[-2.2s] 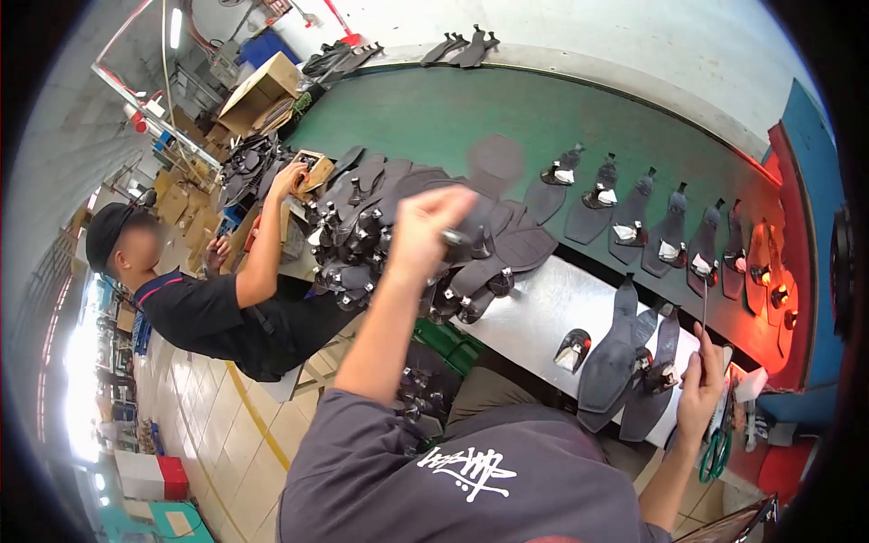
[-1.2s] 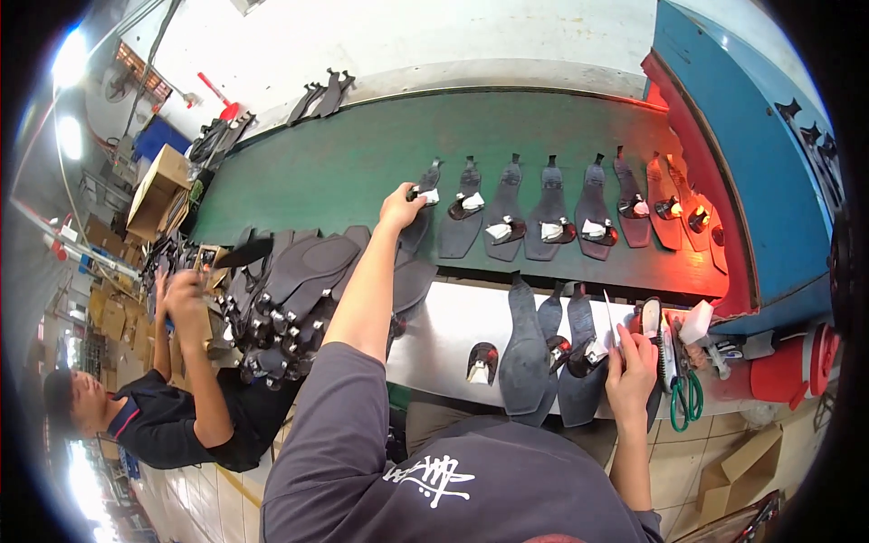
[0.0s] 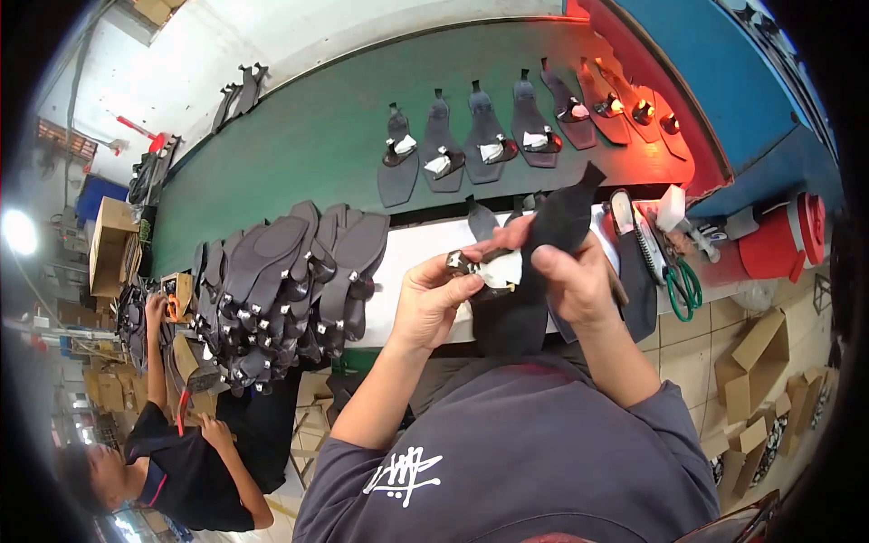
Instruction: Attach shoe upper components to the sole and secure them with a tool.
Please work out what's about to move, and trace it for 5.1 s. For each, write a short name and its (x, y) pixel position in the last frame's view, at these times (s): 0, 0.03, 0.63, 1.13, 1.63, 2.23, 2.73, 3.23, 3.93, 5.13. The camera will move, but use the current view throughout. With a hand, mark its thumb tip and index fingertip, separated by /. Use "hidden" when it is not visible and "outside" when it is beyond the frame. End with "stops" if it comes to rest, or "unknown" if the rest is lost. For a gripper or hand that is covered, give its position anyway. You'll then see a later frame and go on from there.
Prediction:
black square-toed sole: (546, 255) (549, 260) (513, 297) (512, 302) (516, 305) (527, 315) stops
glossy black heel with white patch: (489, 269) (487, 272) (464, 295) (468, 296) (468, 296) (472, 308) (476, 312) (478, 303) (476, 301) (469, 319)
left hand: (475, 279)/(474, 251) (476, 284)/(476, 257) (450, 300)/(451, 265) (456, 307)/(454, 272) (461, 314)/(454, 277) (456, 326)/(464, 292) (462, 325)/(476, 290) (461, 308)/(477, 276) (473, 307)/(479, 274) (472, 306)/(485, 296)
right hand: (537, 259)/(532, 222) (540, 259)/(534, 221) (514, 326)/(509, 274) (512, 327)/(507, 285) (509, 325)/(501, 287) (509, 329)/(501, 294) (504, 331)/(497, 295) (503, 322)/(499, 311) (505, 334)/(507, 316) (505, 319)/(512, 308)

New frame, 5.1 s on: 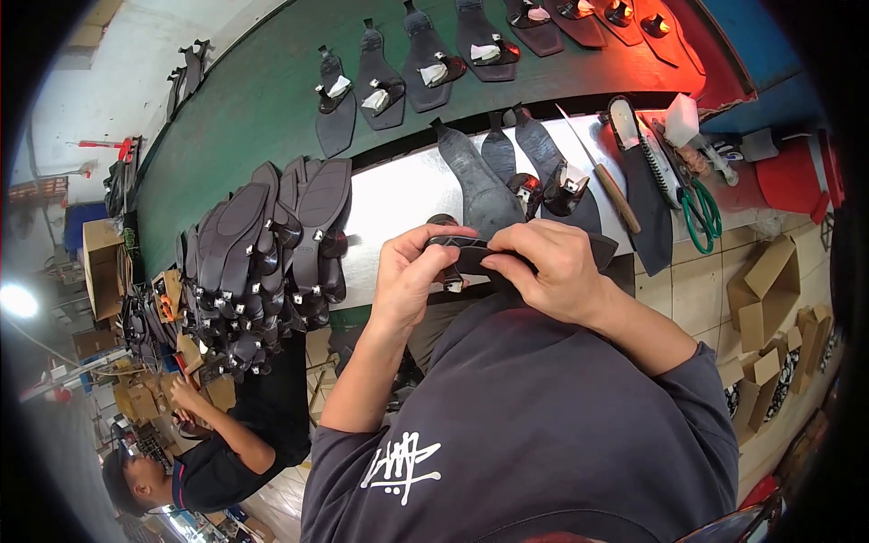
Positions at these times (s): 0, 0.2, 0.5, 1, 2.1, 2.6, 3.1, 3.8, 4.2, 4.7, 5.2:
awl with wooden handle: (600, 171) (600, 171) (600, 171) (600, 171) (486, 257) (482, 266) (480, 252) (466, 243) (463, 251) (470, 224) (443, 226)
black square-toed sole: (513, 255) (514, 258) (516, 258) (450, 160) (481, 133) (499, 153) (520, 181) (364, 117) (400, 118) (432, 126) (457, 148)
glossy black heel with white patch: (451, 263) (450, 267) (452, 269) (377, 245) (434, 249) (421, 242) (411, 248) (418, 235) (432, 235) (443, 226) (450, 216)
left hand: (453, 248)/(467, 233) (458, 249)/(468, 236) (464, 247)/(470, 247) (357, 226)/(373, 208) (414, 202)/(436, 207) (365, 206)/(415, 211) (327, 240)/(410, 227) (352, 200)/(408, 195) (353, 197)/(423, 201) (375, 175)/(440, 171) (432, 196)/(445, 187)
right hand: (493, 262)/(500, 248) (491, 261)/(492, 239) (491, 259)/(493, 244) (620, 141)/(619, 122) (489, 260)/(465, 212) (486, 267)/(469, 217) (487, 262)/(473, 246) (482, 249)/(476, 242) (472, 257)/(473, 253) (476, 255)/(460, 223) (440, 239)/(423, 213)

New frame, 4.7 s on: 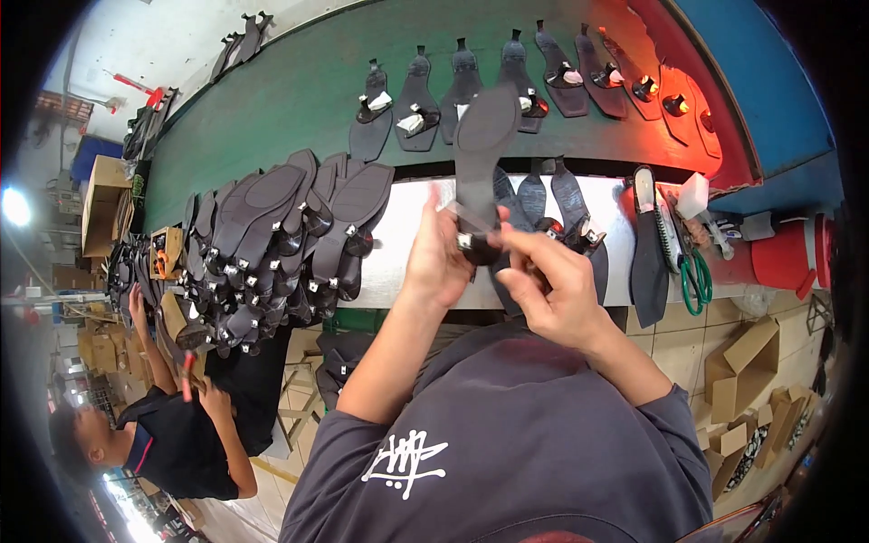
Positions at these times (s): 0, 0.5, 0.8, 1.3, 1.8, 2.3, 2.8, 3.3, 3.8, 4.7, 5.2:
awl with wooden handle: (511, 246) (489, 242) (575, 165) (640, 188) (612, 219) (619, 225) stops
black square-toed sole: (482, 156) (498, 181) (369, 156) (198, 238) stops
glossy black heel with white patch: (477, 246) (482, 239) (349, 241) hidden hidden hidden hidden hidden hidden hidden hidden
black square-toed sole: (371, 121) (371, 121) (371, 121) (371, 121) (371, 121) (361, 106) (460, 133) (499, 209) (522, 248) (541, 272) (539, 269)
glossy black heel with white patch: (373, 107) (373, 107) (373, 107) (373, 107) (362, 111) (359, 102) (445, 129) (492, 209) (507, 217) (480, 256) (481, 256)
left hand: (426, 185)/(485, 196) (470, 217)/(483, 212) (344, 205)/(335, 183) (154, 265)/(157, 261) (362, 115)/(340, 113) (363, 106)/(352, 100) (467, 142)/(436, 141) (505, 229)/(483, 217) (503, 245)/(494, 219) (467, 265)/(466, 226) (473, 268)/(471, 229)
right hand: (507, 275)/(501, 243) (478, 254)/(472, 227) (582, 196)/(568, 158) (644, 192)/(638, 178) (617, 223)/(620, 205) (642, 223)/(643, 203) (517, 217)/(535, 172) (510, 231)/(524, 214) (586, 192)/(578, 161) (534, 297)/(539, 249) (532, 295)/(535, 249)

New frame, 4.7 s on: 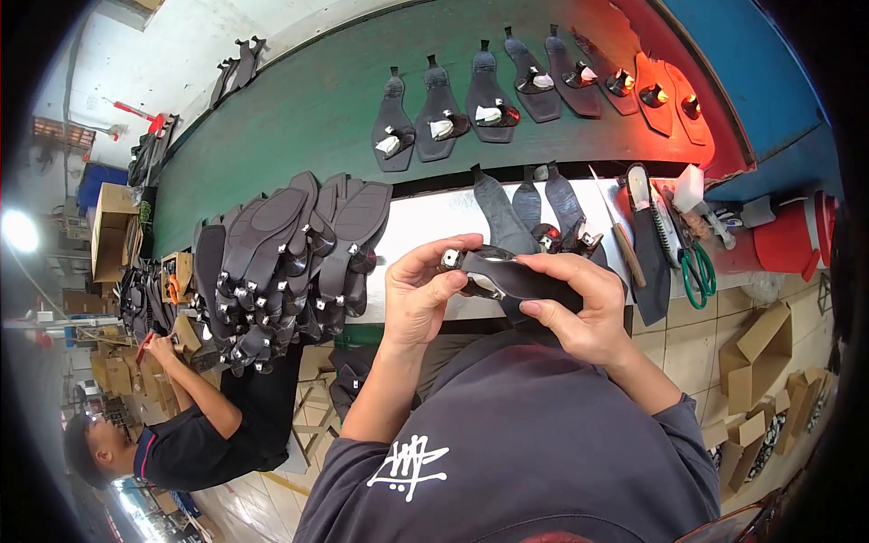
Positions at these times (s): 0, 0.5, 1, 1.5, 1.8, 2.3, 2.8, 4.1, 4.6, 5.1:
black square-toed sole: (532, 281) (530, 277) (534, 279) (546, 285) (552, 285) (568, 287) (555, 291) (551, 285) (553, 291) (556, 290)
glossy black heel with white patch: (475, 269) (476, 268) (475, 268) (481, 277) (485, 279) (490, 292) (493, 279) (486, 274) (483, 293) (483, 296)
left hand: (461, 278)/(458, 241) (467, 281)/(463, 243) (472, 287)/(467, 249) (470, 297)/(473, 261) (465, 299)/(474, 265) (463, 302)/(487, 275) (468, 286)/(491, 253) (477, 271)/(494, 238) (480, 281)/(498, 267) (497, 279)/(501, 281)
right hand: (528, 306)/(528, 259) (526, 304)/(524, 259) (525, 301)/(519, 254) (528, 308)/(517, 262) (523, 307)/(518, 266) (519, 311)/(509, 274) (519, 304)/(514, 287) (517, 314)/(519, 297) (521, 301)/(532, 279) (518, 300)/(525, 281)

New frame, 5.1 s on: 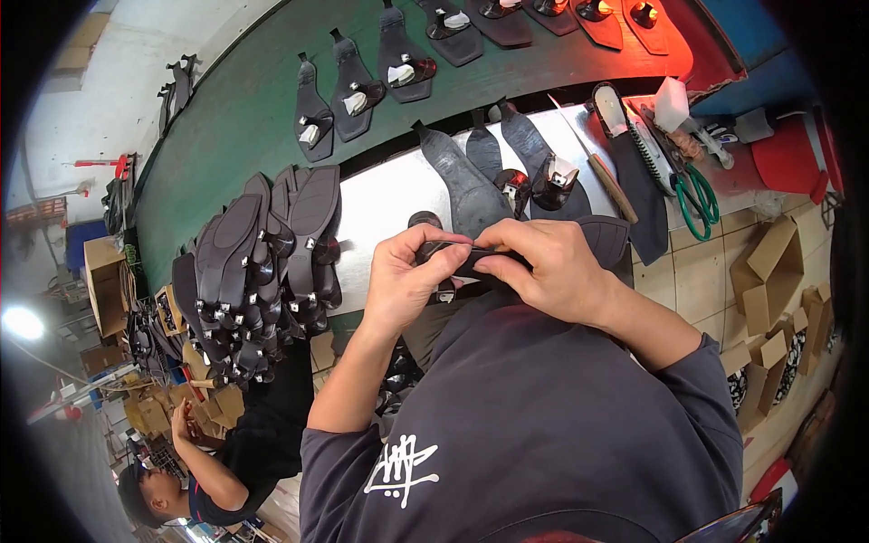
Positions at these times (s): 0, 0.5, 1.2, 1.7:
awl with wooden handle: (595, 162) (595, 162) (517, 192) (469, 230)
black square-toed sole: (523, 254) (521, 236) (430, 140) (447, 122)
glossy black heel with white patch: (445, 269) (438, 259) (399, 252) (428, 245)
left hand: (460, 247)/(466, 247) (460, 251)/(457, 249) (378, 216)/(397, 210) (402, 205)/(423, 207)
right hand: (486, 266)/(490, 244) (490, 260)/(498, 239) (543, 220)/(515, 177) (481, 244)/(455, 207)

